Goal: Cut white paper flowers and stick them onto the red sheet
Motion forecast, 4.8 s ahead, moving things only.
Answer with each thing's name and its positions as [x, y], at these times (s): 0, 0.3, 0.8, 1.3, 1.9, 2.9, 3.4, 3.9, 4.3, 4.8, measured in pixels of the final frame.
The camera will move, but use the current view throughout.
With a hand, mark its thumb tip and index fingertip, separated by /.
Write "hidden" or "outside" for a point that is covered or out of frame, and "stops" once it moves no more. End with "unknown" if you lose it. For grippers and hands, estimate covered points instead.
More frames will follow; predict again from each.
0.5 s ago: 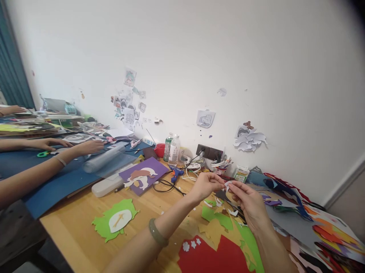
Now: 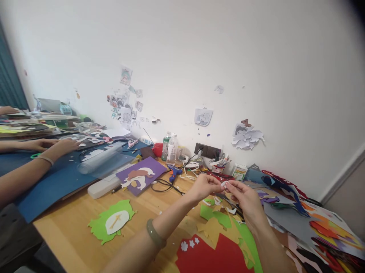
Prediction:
small white paper piece: [224, 185] [224, 184] [223, 183] [223, 184] [223, 184] [224, 180] [222, 177] [224, 179] stops
left hand: [227, 187]/[224, 188] [228, 188]/[225, 191] [226, 187]/[223, 190] [226, 187]/[224, 191] [226, 187]/[225, 191] [224, 184]/[223, 188] [222, 180]/[220, 184] [225, 183]/[223, 186] stops

